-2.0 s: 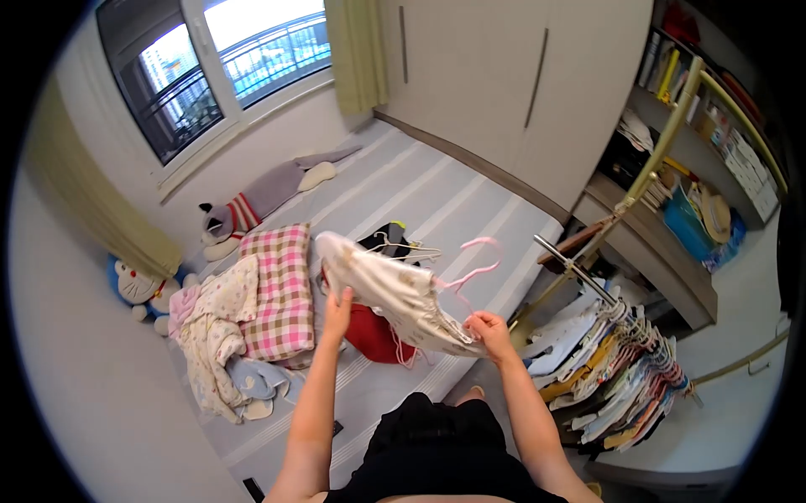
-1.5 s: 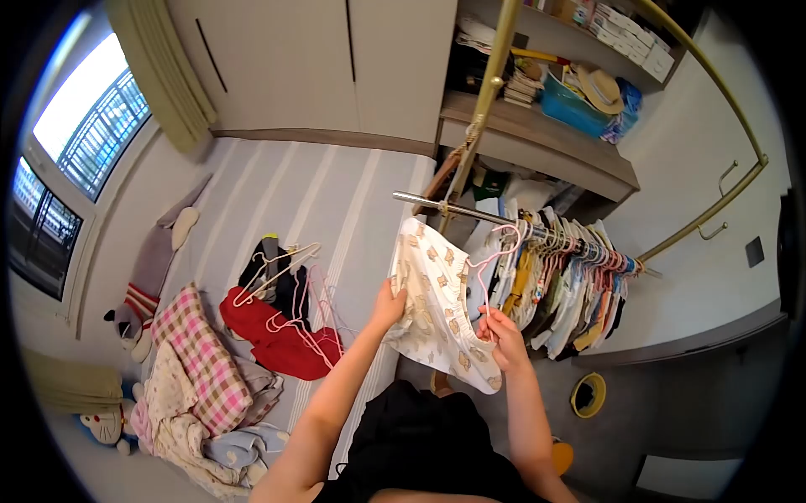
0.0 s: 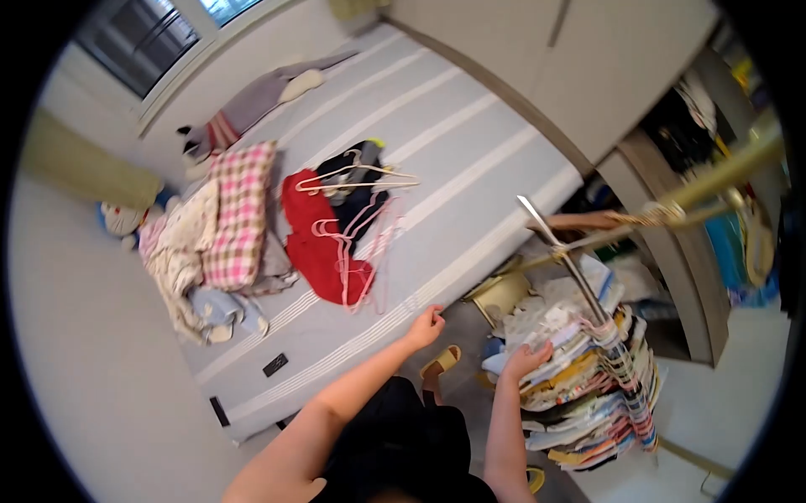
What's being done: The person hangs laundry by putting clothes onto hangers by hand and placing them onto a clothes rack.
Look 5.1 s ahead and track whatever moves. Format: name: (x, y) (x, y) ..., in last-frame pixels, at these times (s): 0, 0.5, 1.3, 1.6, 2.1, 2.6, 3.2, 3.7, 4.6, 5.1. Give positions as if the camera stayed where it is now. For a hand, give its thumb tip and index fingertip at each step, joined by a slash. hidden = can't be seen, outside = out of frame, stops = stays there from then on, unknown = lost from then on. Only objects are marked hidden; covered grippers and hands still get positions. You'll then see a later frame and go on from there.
red garment: (320, 241) (320, 241) (320, 241) (320, 241) (322, 238) (296, 234) (277, 317) (308, 324) (292, 318) (297, 332)
pink plastic hanger: (349, 245) (337, 235) (356, 200) (331, 202) (354, 251) (308, 256) (259, 276) (283, 313) (302, 342) (309, 335)
pink plastic hanger: (382, 245) (382, 245) (414, 224) (405, 231) (405, 231) (405, 231) (405, 231) hidden hidden hidden
left hand: (442, 321)/(440, 309) (347, 283)/(337, 276) (383, 239)/(387, 232) (367, 255)/(371, 255) (313, 257)/(308, 257) (287, 247)/(284, 257) (216, 294)/(208, 301) (254, 284)/(264, 287) (249, 320)/(232, 299) (296, 334)/(281, 317)
right hand: (530, 347)/(550, 340) (398, 306)/(397, 300) (399, 271)/(419, 264) (384, 264)/(398, 254) (386, 264)/(386, 263) (339, 299)/(345, 294) (299, 299)/(302, 288) (322, 310)/(328, 310) (331, 314)/(328, 329) (317, 308)/(321, 315)

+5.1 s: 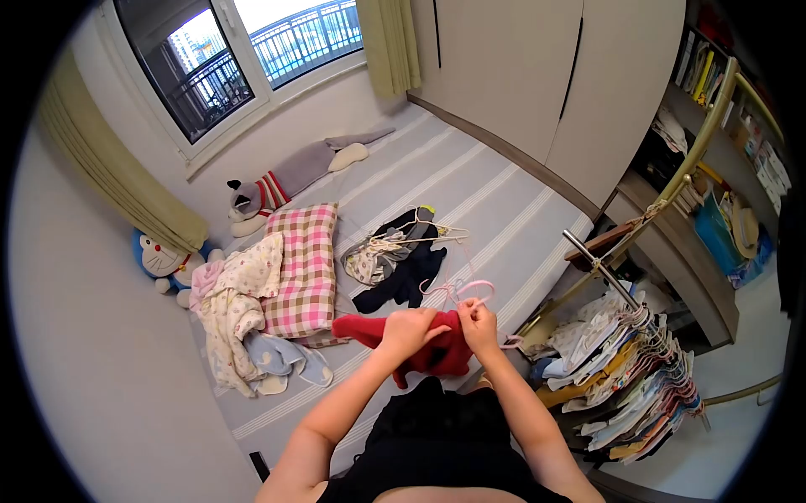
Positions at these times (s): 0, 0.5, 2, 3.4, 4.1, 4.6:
red garment: (422, 345) (413, 330) (426, 341) (453, 334) (537, 355) (581, 327)
pink plastic hanger: (476, 314) (455, 299) (431, 322) (515, 279) (583, 334) (614, 313)
left hand: (445, 330)/(429, 318) (418, 315)/(399, 313) (354, 297)/(348, 297) (405, 330)/(403, 321) (543, 335)/(541, 333) (585, 322)/(581, 321)
right hand: (463, 305)/(462, 314) (432, 339)/(436, 329) (466, 338)/(468, 335) (497, 282)/(495, 283) (565, 348)/(563, 342) (602, 319)/(598, 318)

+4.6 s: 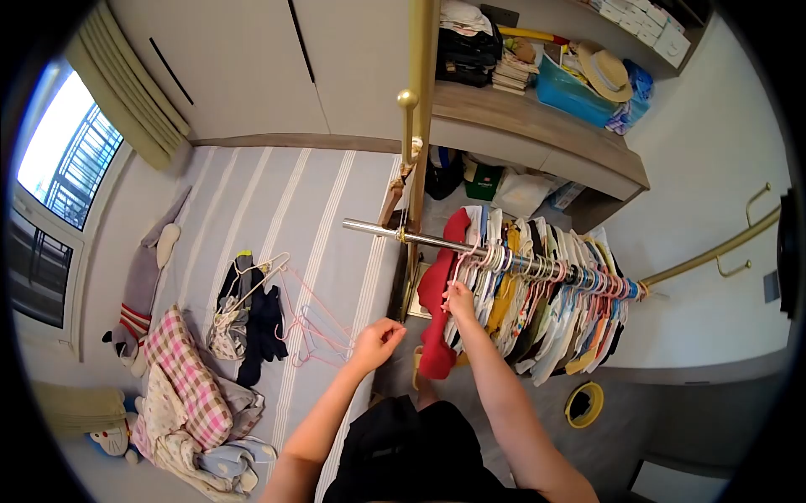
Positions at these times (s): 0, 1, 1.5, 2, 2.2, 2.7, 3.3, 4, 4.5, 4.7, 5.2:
small navy garment with logo: (253, 355) (253, 355) (256, 350) (256, 365) (257, 376) (260, 385) (244, 391) (236, 405) (248, 444) (238, 449) (214, 437)
light blue hanger: hidden (318, 331) (318, 331) (318, 331) (318, 331) (318, 331) (318, 335) (245, 393) (208, 381) (222, 393) (201, 425)
left hand: (403, 331)/(400, 331) (270, 389)/(270, 388) (257, 377)/(249, 371) (257, 376)/(265, 371) (259, 383)/(264, 381) (273, 415)/(262, 403) (272, 428)/(259, 417) (243, 428)/(230, 419) (210, 433)/(205, 430) (193, 438)/(189, 437) (185, 431)/(180, 426)
right hand: (448, 285)/(445, 285) (321, 370)/(319, 368) (325, 359)/(323, 359) (256, 360)/(258, 342) (261, 382)/(255, 366) (272, 373)/(276, 380) (329, 355)/(326, 347) (268, 423)/(263, 408) (234, 420)/(233, 409) (248, 422)/(243, 409) (239, 445)/(236, 442)

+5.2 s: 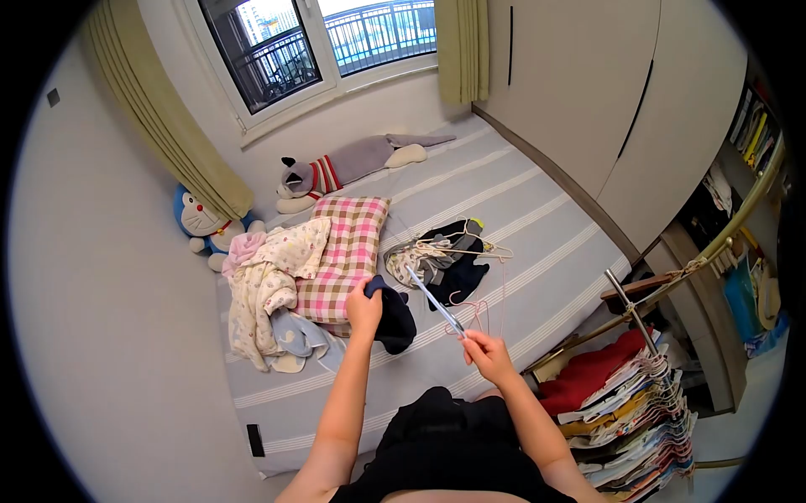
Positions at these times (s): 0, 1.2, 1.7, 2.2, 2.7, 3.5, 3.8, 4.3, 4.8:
small navy garment with logo: (392, 317) (430, 327) (416, 353) (448, 345) (510, 373) (598, 371) (594, 363) stops
light blue hanger: (435, 299) (473, 305) (454, 298) (457, 330) (530, 350) (640, 355) hidden hidden hidden
left hand: (377, 288)/(372, 280) (434, 323)/(419, 319) (400, 313)/(391, 313) (413, 342)/(396, 334) (508, 334)/(511, 321) (600, 370)/(606, 358) (560, 361)/(562, 352) (441, 344)/(441, 339) (434, 305)/(423, 305)
right hand: (465, 342)/(458, 339) (454, 335)/(465, 321) (441, 380)/(444, 369) (491, 369)/(490, 357) (534, 370)/(532, 370) (631, 358)/(627, 360) (613, 366)/(622, 367) (507, 337)/(507, 331) (482, 302)/(482, 301)

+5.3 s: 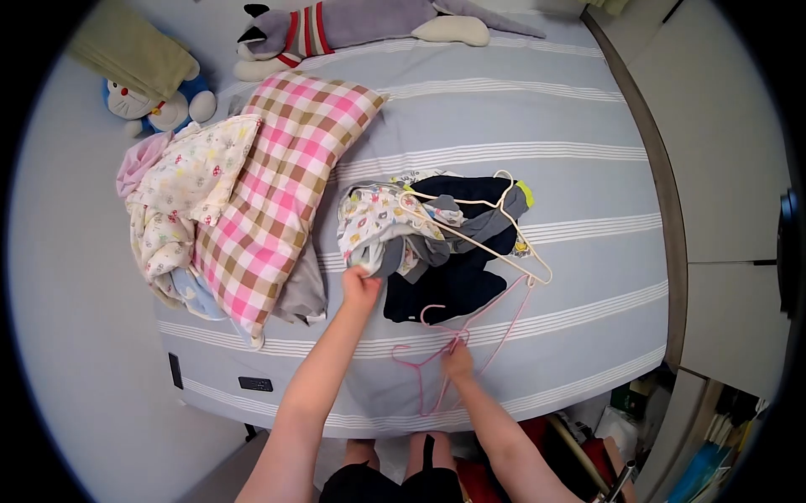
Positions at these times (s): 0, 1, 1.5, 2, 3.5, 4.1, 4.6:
gray and white patterned garment: (390, 230) (207, 433) outside outside outside outside outside
pink plastic hanger: (476, 329) (359, 475) outside outside outside (303, 471) (290, 470)
left hand: (364, 267)/(366, 251) (174, 415)/(183, 404) outside outside outside outside (225, 482)/(226, 469)
right hand: (445, 350)/(454, 345) outside outside outside outside (445, 483)/(444, 468) outside

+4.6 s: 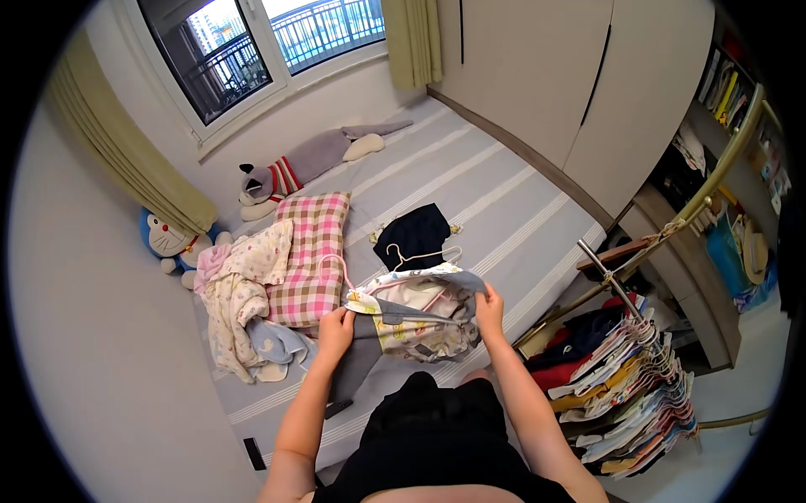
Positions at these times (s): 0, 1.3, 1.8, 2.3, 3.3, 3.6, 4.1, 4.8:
gray and white patterned garment: (416, 317) (435, 322) (543, 360) (577, 335) (590, 336) (583, 335) stops
pink plastic hanger: (384, 288) (453, 301) (556, 351) (611, 319) (624, 341) hidden hidden hidden
left hand: (352, 311)/(350, 314) (411, 321)/(415, 301) (520, 341)/(532, 335) (570, 343)/(577, 336) (584, 361)/(596, 345) (548, 344)/(551, 334) (409, 326)/(410, 323) (409, 287)/(410, 283)
right hand: (474, 291)/(474, 280) (456, 318)/(458, 318) (549, 354)/(546, 348) (598, 327)/(596, 321) (605, 367)/(611, 359) (565, 345)/(567, 338) (454, 324)/(450, 323) (438, 251)/(438, 238)

